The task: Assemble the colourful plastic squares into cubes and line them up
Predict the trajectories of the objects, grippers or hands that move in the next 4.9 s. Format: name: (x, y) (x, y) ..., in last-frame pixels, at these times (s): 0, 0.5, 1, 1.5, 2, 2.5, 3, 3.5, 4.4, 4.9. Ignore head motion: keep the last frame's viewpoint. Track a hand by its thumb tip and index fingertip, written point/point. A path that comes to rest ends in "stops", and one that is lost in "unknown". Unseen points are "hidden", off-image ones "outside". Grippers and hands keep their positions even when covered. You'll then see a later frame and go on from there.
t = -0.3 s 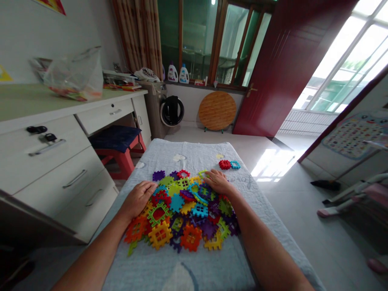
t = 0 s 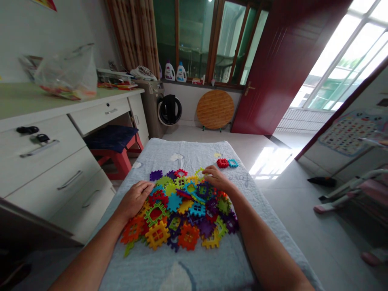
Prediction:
lime green square frame: (200, 174) (193, 181) stops
orange plastic square: hidden hidden (197, 180) (197, 179) (206, 173) stops
orange plastic square: (222, 194) (222, 194) (222, 194) (222, 194) (222, 194) (221, 192) (224, 181) (223, 177) (207, 173) (206, 172)
right hand: (205, 177)/(200, 175) (211, 172)/(206, 172) (223, 181)/(217, 181) (197, 181)/(199, 173) (207, 180)/(204, 169) (222, 192)/(221, 193) (228, 178)/(226, 178) (220, 184)/(224, 179) (207, 181)/(206, 168) (205, 180)/(204, 169)

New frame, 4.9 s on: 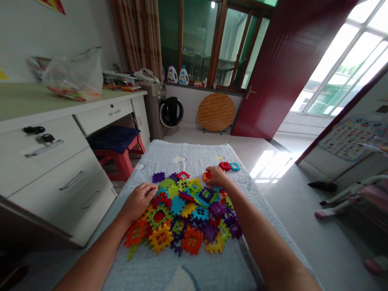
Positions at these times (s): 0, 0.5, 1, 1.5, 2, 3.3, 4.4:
orange plastic square: (207, 176) (210, 165) (212, 169) stops
orange plastic square: (208, 175) (210, 164) (212, 167) stops
right hand: (207, 183)/(206, 172) (212, 171)/(208, 162) (214, 167)/(210, 157) (212, 173)/(211, 166) (218, 179)/(212, 171) (222, 198)/(217, 185) (219, 194)/(219, 188)

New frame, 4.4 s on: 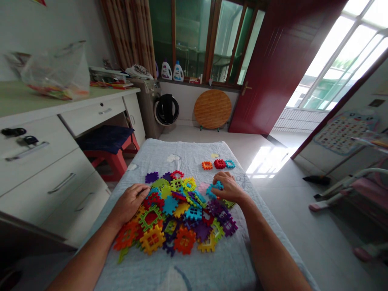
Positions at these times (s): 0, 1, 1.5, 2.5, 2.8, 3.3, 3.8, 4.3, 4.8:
light blue window square: (215, 190) (222, 182) (222, 184) (229, 163) stops
orange plastic square: (218, 193) (218, 193) (218, 193) (218, 193) (218, 193) (218, 193) (218, 193) (215, 188) (214, 186)
right hand: (213, 192)/(213, 187) (226, 188)/(217, 174) (224, 190)/(219, 172) (232, 167)/(227, 159) (232, 169)/(226, 157) (232, 170)/(226, 162) (230, 174)/(224, 165) (216, 195)/(211, 185) (217, 192)/(211, 183)

